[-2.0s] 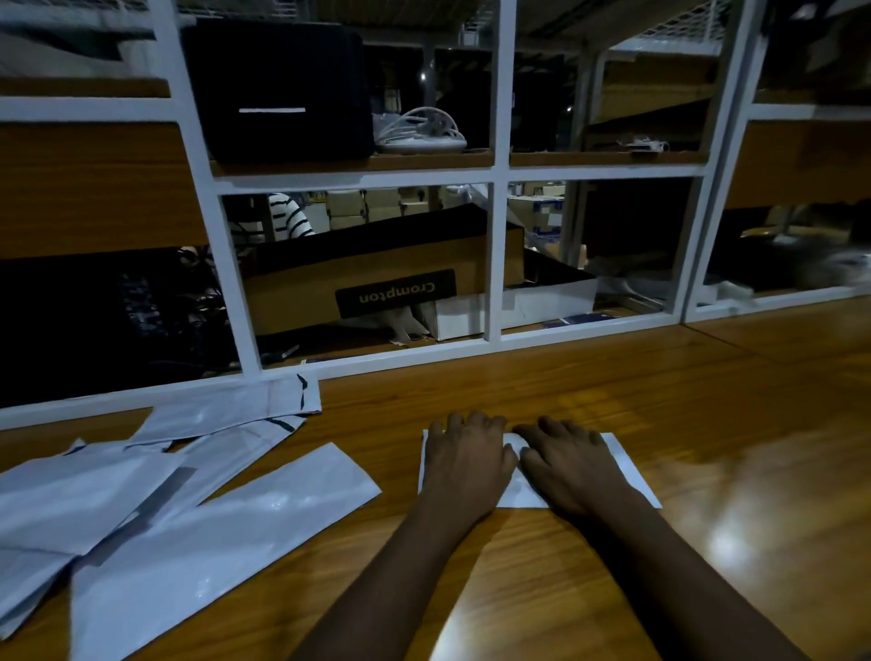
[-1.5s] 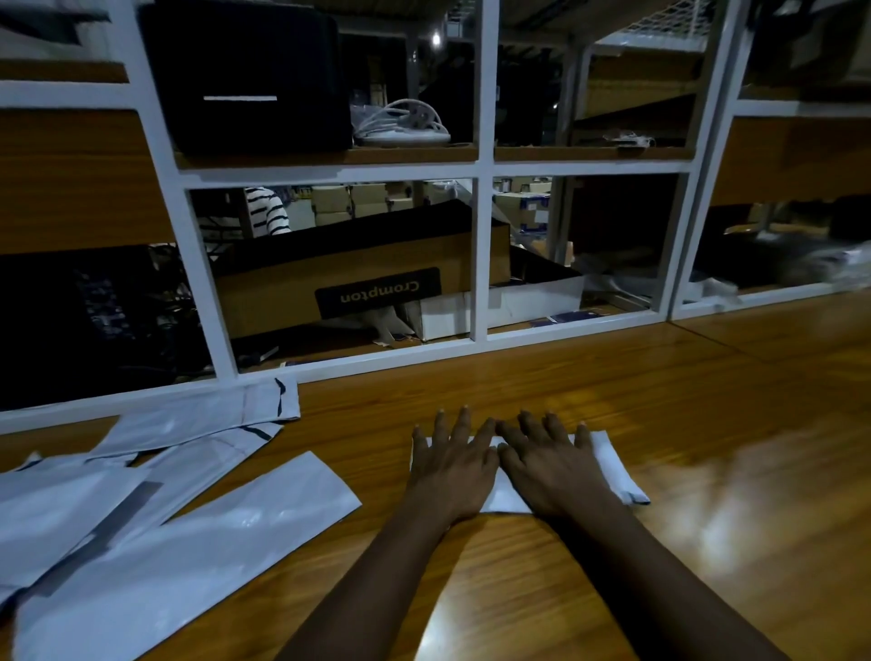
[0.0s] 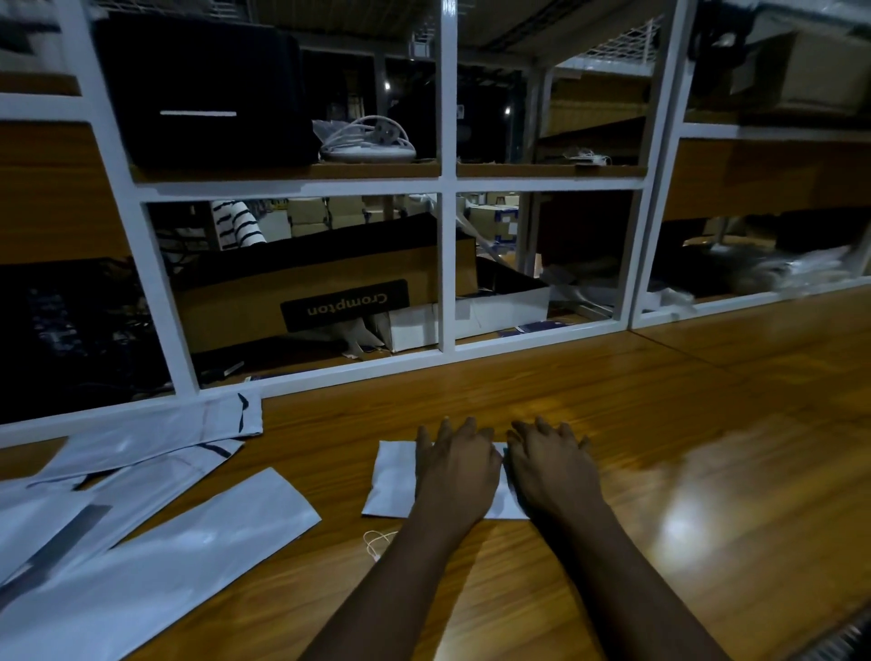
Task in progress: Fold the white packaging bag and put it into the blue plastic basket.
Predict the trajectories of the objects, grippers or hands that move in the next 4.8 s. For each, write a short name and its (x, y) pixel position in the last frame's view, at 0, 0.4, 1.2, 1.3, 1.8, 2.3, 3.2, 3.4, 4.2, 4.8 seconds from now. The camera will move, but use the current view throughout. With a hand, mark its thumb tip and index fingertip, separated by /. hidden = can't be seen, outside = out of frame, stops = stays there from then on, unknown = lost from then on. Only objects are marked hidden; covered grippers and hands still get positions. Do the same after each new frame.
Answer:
white packaging bag: (479, 480) (480, 478) (512, 485) (513, 484) (510, 481) (507, 478) (507, 477) (506, 477) (508, 475) (499, 474)
left hand: (495, 441)/(490, 437) (502, 449)/(493, 422) (481, 429)/(481, 411) (468, 438)/(466, 419) (466, 446)/(454, 419) (488, 453)/(484, 419) (525, 456)/(519, 423) (525, 452)/(522, 423) (501, 479)/(474, 428) (471, 486)/(432, 432)
right hand: (510, 444)/(513, 431) (512, 446)/(518, 424) (490, 456)/(501, 445) (477, 458)/(493, 450) (470, 452)/(478, 421) (500, 455)/(513, 457) (530, 452)/(538, 423) (532, 453)/(540, 429) (491, 497)/(497, 428) (538, 470)/(554, 439)

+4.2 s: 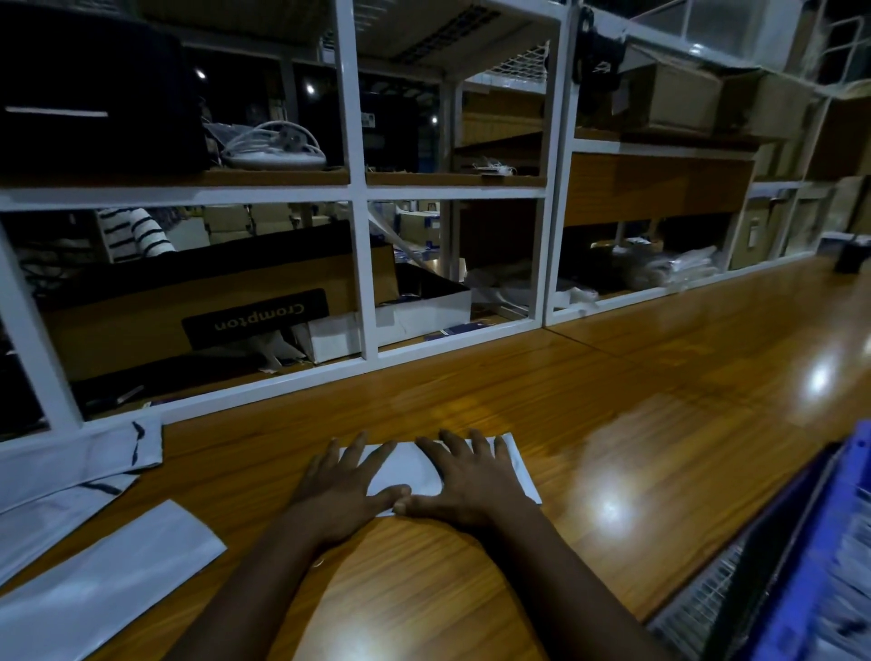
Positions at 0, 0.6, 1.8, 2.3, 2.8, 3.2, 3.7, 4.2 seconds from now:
white packaging bag: (425, 476) (418, 476) (429, 487) stops
left hand: (415, 481)/(393, 433) (388, 492)/(351, 442) (416, 473)/(408, 431) (394, 469)/(389, 439) (404, 490)/(393, 447) (399, 514)/(370, 457) (378, 511)/(382, 469) (376, 507)/(381, 463)
right hand: (402, 500)/(415, 431) (455, 468)/(471, 436) (427, 463)/(436, 433) (434, 464)/(451, 435) (409, 519)/(435, 446) (456, 493)/(477, 448) (436, 534)/(436, 480) (416, 501)/(427, 453)

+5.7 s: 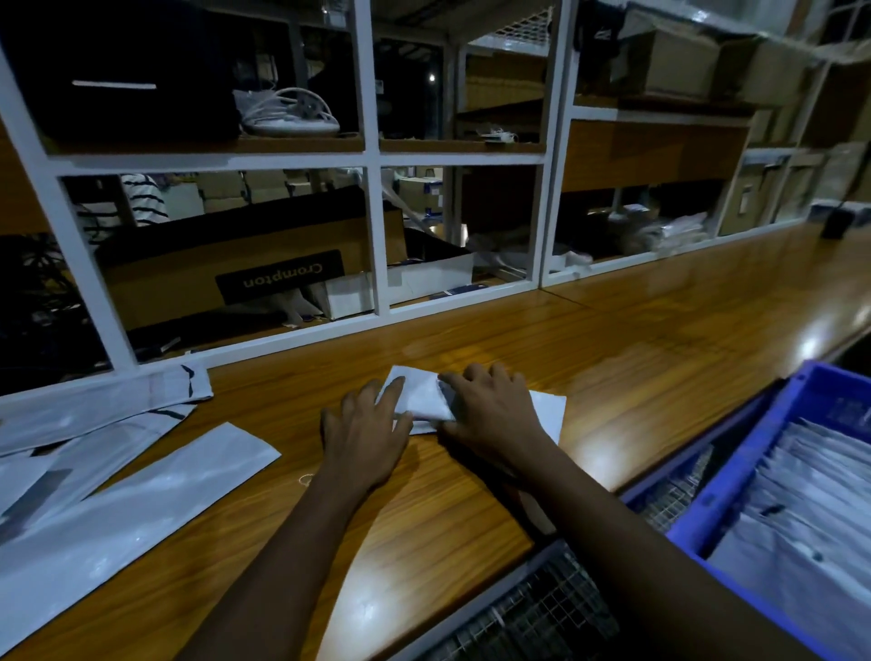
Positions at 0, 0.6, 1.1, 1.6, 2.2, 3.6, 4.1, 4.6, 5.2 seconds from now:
white packaging bag: (465, 406) (731, 416) outside outside outside (769, 531) stops
white packaging bag: (125, 521) (125, 521) (125, 521) (125, 521) (125, 521) (125, 521) (125, 521) (120, 538) (298, 447)
left hand: (408, 407)/(397, 372) (580, 405)/(576, 379) (653, 428)/(648, 406) (652, 429)/(647, 406) (650, 430)/(646, 405) (620, 409)/(620, 387) (372, 396)/(370, 369) (277, 450)/(258, 430) (409, 383)/(403, 391)
right hand: (433, 423)/(443, 369) (672, 422)/(695, 345) outside/(865, 492) outside/(787, 555) outside/(777, 550) (751, 414)/(749, 375) (435, 392)/(438, 348) (361, 420)/(365, 381) (448, 382)/(439, 355)

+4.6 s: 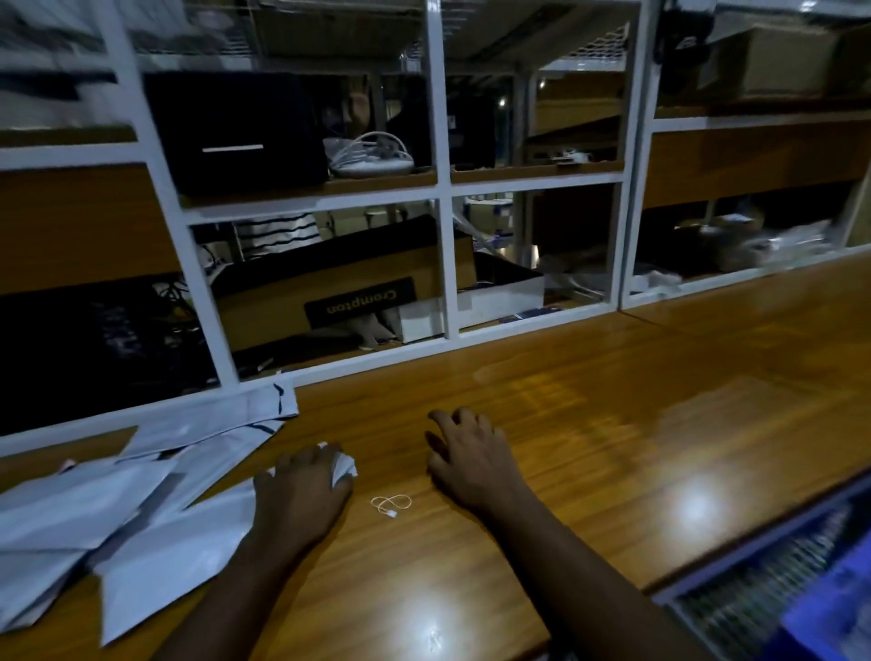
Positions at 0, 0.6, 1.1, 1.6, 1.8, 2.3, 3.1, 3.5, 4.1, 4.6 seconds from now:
white packaging bag: (218, 538) (383, 465) (442, 457) (480, 448) (495, 447) (528, 448) (537, 449) stops
left hand: (351, 470)/(335, 449) (477, 411)/(471, 419) (455, 439)/(451, 418) (474, 442)/(482, 412) (483, 435)/(471, 411) (506, 435)/(492, 415) (507, 429)/(507, 403) (505, 434)/(508, 405) (504, 436)/(499, 411) (533, 433)/(531, 429)
right hand: (429, 447)/(434, 407) (517, 412)/(508, 384) (507, 430)/(503, 408) (518, 441)/(529, 418) (530, 453)/(534, 418) (516, 455)/(523, 462) (520, 458)/(530, 468) (520, 457)/(530, 462) (528, 431)/(533, 427) (554, 430)/(558, 428)

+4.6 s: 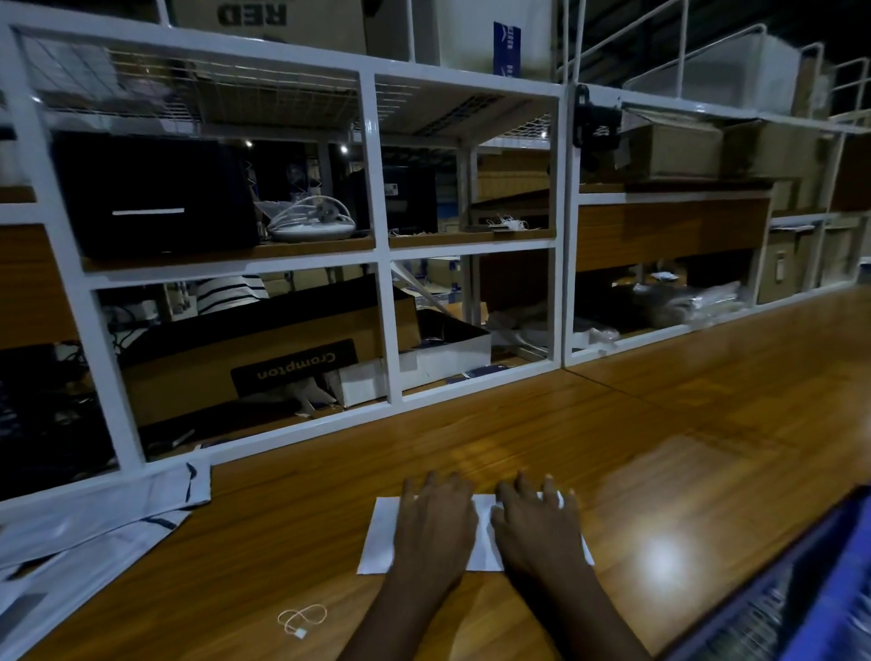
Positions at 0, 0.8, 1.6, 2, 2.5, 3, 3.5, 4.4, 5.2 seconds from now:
left hand: (470, 514)/(470, 508) (442, 500)/(444, 481) (432, 521)/(430, 485) (455, 511)/(453, 480) (461, 523)/(453, 484) (455, 542)/(443, 492) (440, 524)/(441, 488) (438, 521)/(426, 486) (495, 530)/(495, 488)
right hand: (493, 508)/(499, 504) (497, 538)/(502, 534) (438, 520)/(443, 486) (478, 525)/(483, 499) (478, 520)/(487, 493) (458, 542)/(461, 490) (446, 517)/(457, 520) (476, 521)/(486, 491) (500, 526)/(506, 488)

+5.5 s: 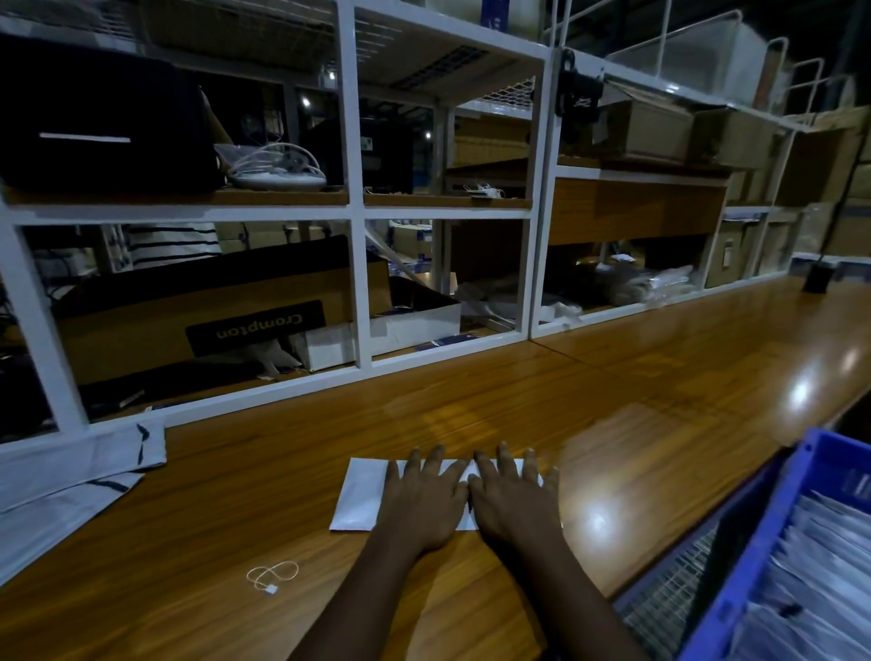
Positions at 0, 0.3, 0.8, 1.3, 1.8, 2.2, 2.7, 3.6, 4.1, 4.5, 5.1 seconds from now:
white packaging bag: (446, 495) (445, 493) (445, 492) (443, 491) (445, 492) (446, 490) (443, 491) (441, 493) (463, 485) (586, 441) outside
left hand: (464, 486)/(465, 450) (408, 469)/(408, 445) (400, 491)/(401, 454) (402, 485)/(397, 452) (414, 484)/(413, 449) (431, 502)/(428, 456) (437, 505)/(408, 455) (355, 499)/(357, 462) (369, 492)/(371, 464) (472, 453)/(467, 417) (642, 508)/(634, 474)
right hand: (471, 485)/(479, 454) (446, 477)/(456, 473) (411, 486)/(417, 451) (460, 478)/(477, 449) (449, 493)/(448, 454) (441, 506)/(441, 454) (458, 491)/(474, 455) (410, 524)/(413, 456) (413, 514)/(431, 438) (514, 476)/(539, 395) (863, 652)/outside

